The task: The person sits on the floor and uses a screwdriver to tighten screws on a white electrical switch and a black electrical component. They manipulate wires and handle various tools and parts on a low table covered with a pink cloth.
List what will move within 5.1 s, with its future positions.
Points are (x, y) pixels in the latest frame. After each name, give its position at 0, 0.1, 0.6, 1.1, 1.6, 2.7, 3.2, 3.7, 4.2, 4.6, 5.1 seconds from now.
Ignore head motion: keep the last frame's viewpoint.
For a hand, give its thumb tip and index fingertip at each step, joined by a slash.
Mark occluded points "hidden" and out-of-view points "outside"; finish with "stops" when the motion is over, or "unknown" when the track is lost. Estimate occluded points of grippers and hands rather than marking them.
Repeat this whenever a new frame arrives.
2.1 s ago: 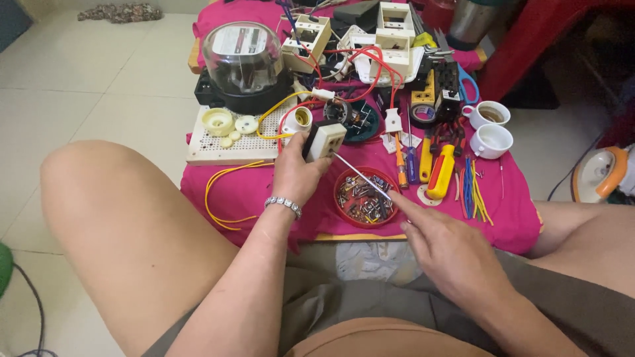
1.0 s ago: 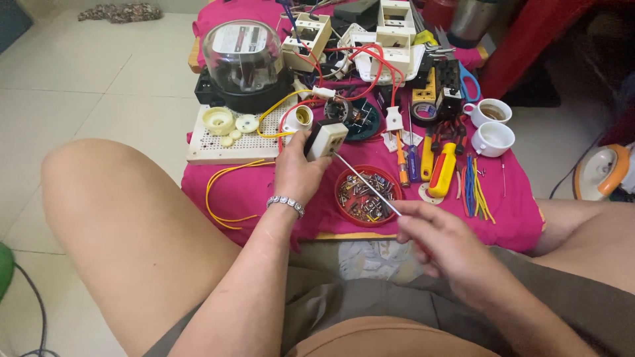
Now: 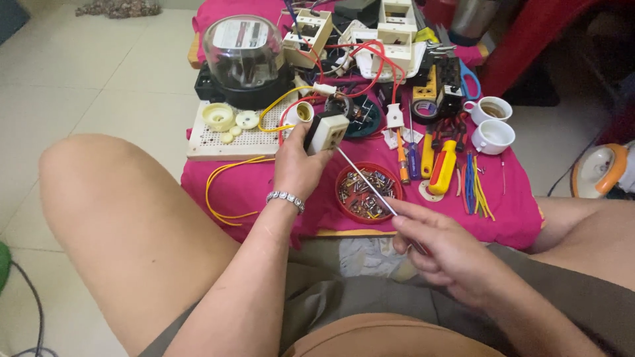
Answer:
long red-handled screwdriver: (390, 207) (391, 198) (390, 205) (392, 204) (394, 201) (397, 199) (395, 196) (397, 193) (403, 192) stops
right hand: (401, 219)/(380, 203) (404, 220)/(394, 187) (404, 220)/(383, 199) (418, 216)/(391, 200) (418, 207)/(391, 202) (418, 210)/(393, 197) (406, 223)/(395, 192) (408, 217)/(403, 187) (418, 218)/(408, 191) (420, 218)/(414, 192) (422, 218)/(421, 187)

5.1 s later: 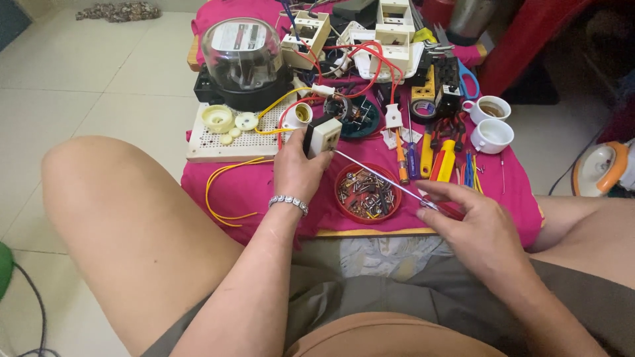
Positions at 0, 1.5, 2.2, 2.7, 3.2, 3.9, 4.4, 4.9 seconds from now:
long red-handled screwdriver: (405, 190) (398, 201) (387, 190) (391, 184) (377, 149) (376, 142) (385, 146) (423, 162)
white socket cover: (326, 137) (329, 140) (329, 140) (324, 137) (331, 134) (338, 137) (337, 137) (308, 130)
black socket base: (310, 137) (313, 141) (313, 140) (308, 136) (316, 135) (326, 136) (326, 136) (292, 128)
left hand: (327, 158)/(312, 134) (334, 160)/(317, 137) (334, 159)/(318, 138) (332, 155)/(313, 137) (337, 152)/(321, 133) (336, 159)/(326, 133) (338, 156)/(327, 134) (315, 135)/(295, 125)
right hand: (421, 217)/(419, 187) (402, 213)/(401, 209) (390, 196)/(386, 197) (395, 195)/(391, 193) (347, 152)/(350, 159) (353, 153)/(355, 149) (363, 160)/(364, 158) (398, 180)/(399, 175)

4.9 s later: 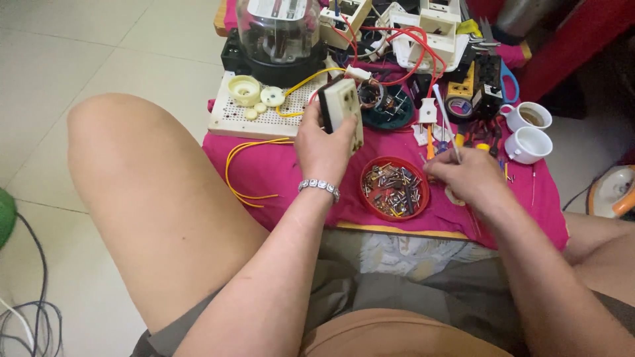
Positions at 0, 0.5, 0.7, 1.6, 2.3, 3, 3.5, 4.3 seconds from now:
long red-handled screwdriver: (458, 160) (460, 163) (457, 157) (394, 125) (472, 120) (429, 203) (436, 206) (428, 207)
white socket cover: (345, 111) (350, 114) (353, 115) (366, 114) (448, 109) (461, 114) stops
black socket base: (327, 107) (332, 110) (334, 111) (352, 136) (348, 120) (353, 128) stops
yellow wire with white plug: (293, 89) (293, 87) (295, 88) (293, 90) (290, 89) (300, 88) (303, 87) (306, 86)
left hand: (351, 117)/(329, 104) (356, 122)/(335, 106) (360, 122)/(337, 106) (338, 97)/(345, 107) (344, 118)/(343, 109) (356, 138)/(352, 119) (358, 140)/(356, 129) (361, 142)/(359, 128)
right hand: (429, 175)/(430, 170) (431, 172)/(430, 167) (438, 157)/(440, 151) (364, 140)/(388, 121) (455, 116)/(476, 112) (433, 230)/(419, 183) (442, 225)/(427, 193) (441, 218)/(419, 199)

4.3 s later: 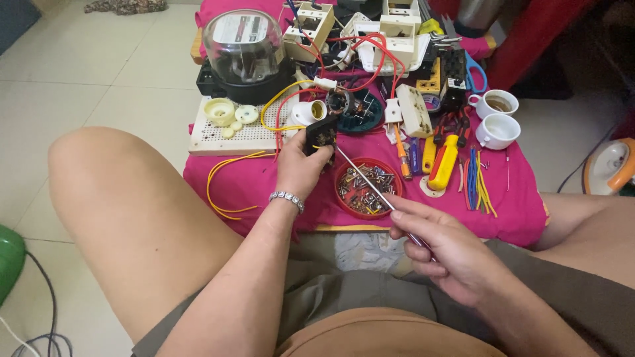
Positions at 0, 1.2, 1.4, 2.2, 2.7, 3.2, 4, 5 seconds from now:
long red-handled screwdriver: (390, 206) (397, 200) (397, 199) (395, 204) (398, 190) (365, 159) (348, 165) (351, 162)
black socket base: (321, 139) (317, 141) (317, 141) (317, 141) (318, 141) (324, 134) (325, 147) (326, 152)
left hand: (326, 151)/(324, 138) (328, 150)/(322, 140) (327, 150)/(322, 138) (328, 151)/(323, 139) (328, 146)/(312, 121) (336, 145)/(321, 117) (334, 156)/(320, 118) (333, 169)/(318, 121)
right hand: (400, 216)/(383, 199) (401, 218)/(393, 198) (397, 215)/(395, 194) (396, 230)/(391, 199) (404, 204)/(384, 178) (371, 163)/(358, 151) (356, 171)/(341, 155) (360, 169)/(343, 152)

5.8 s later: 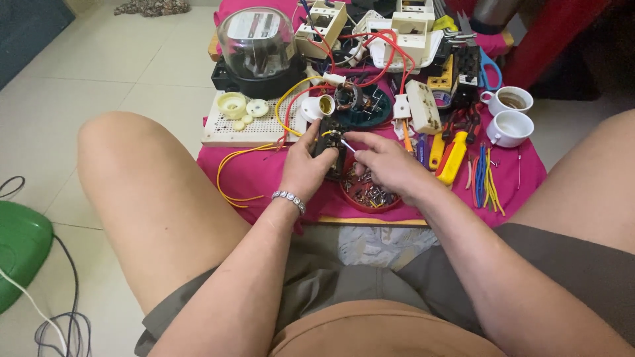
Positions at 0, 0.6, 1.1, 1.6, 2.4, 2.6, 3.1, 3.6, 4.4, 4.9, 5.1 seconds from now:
long red-handled screwdriver: (353, 151) (398, 202) (397, 196) (363, 144) (377, 141) (376, 140) (370, 139) (435, 190) (387, 186) (358, 147) (358, 150)
black socket base: (330, 145) (335, 130) (332, 133) (334, 134) (316, 131) (330, 137) (339, 148) (334, 124) (323, 133) (332, 134) (333, 135)
left hand: (336, 153)/(321, 119) (342, 153)/(331, 101) (339, 154)/(324, 106) (340, 153)/(330, 109) (324, 138)/(313, 123) (337, 137)/(324, 122) (345, 145)/(342, 132) (334, 143)/(324, 119) (328, 141)/(316, 120) (330, 148)/(327, 125) (330, 152)/(328, 126)
right hand: (358, 153)/(350, 137) (358, 150)/(353, 136) (361, 151)/(354, 136) (372, 149)/(357, 134) (384, 149)/(366, 136) (385, 147)/(368, 132) (381, 147)/(366, 127) (379, 152)/(363, 140) (360, 153)/(361, 146) (362, 156)/(355, 155) (364, 158)/(357, 158)

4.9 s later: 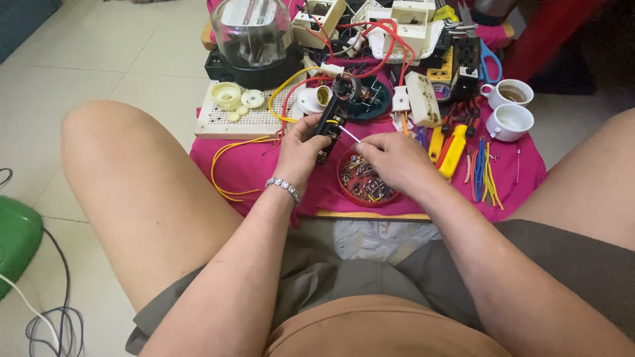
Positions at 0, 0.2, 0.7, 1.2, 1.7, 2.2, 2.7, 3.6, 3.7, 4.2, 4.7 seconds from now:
long red-handled screwdriver: (357, 140) (358, 143) (356, 149) (363, 140) (357, 144) (378, 158) (405, 164) (404, 168) (404, 168) (404, 168) (401, 173)
black socket base: (330, 127) (332, 127) (330, 123) (328, 127) (339, 137) (305, 131) (315, 131) (317, 129) stops
left hand: (328, 141)/(325, 117) (328, 145)/(327, 118) (341, 133)/(327, 125) (342, 137)/(332, 124) (335, 129)/(335, 128) (297, 107)/(298, 116) (317, 132)/(307, 114) stops
right hand: (362, 149)/(354, 148) (364, 151)/(356, 151) (360, 156)/(354, 155) (366, 151)/(358, 136) (360, 155)/(359, 149) (381, 174)/(371, 158) (417, 184)/(408, 164) (414, 183)/(404, 167) (413, 182)/(404, 166) (412, 181)/(403, 166) (411, 167)/(397, 165)

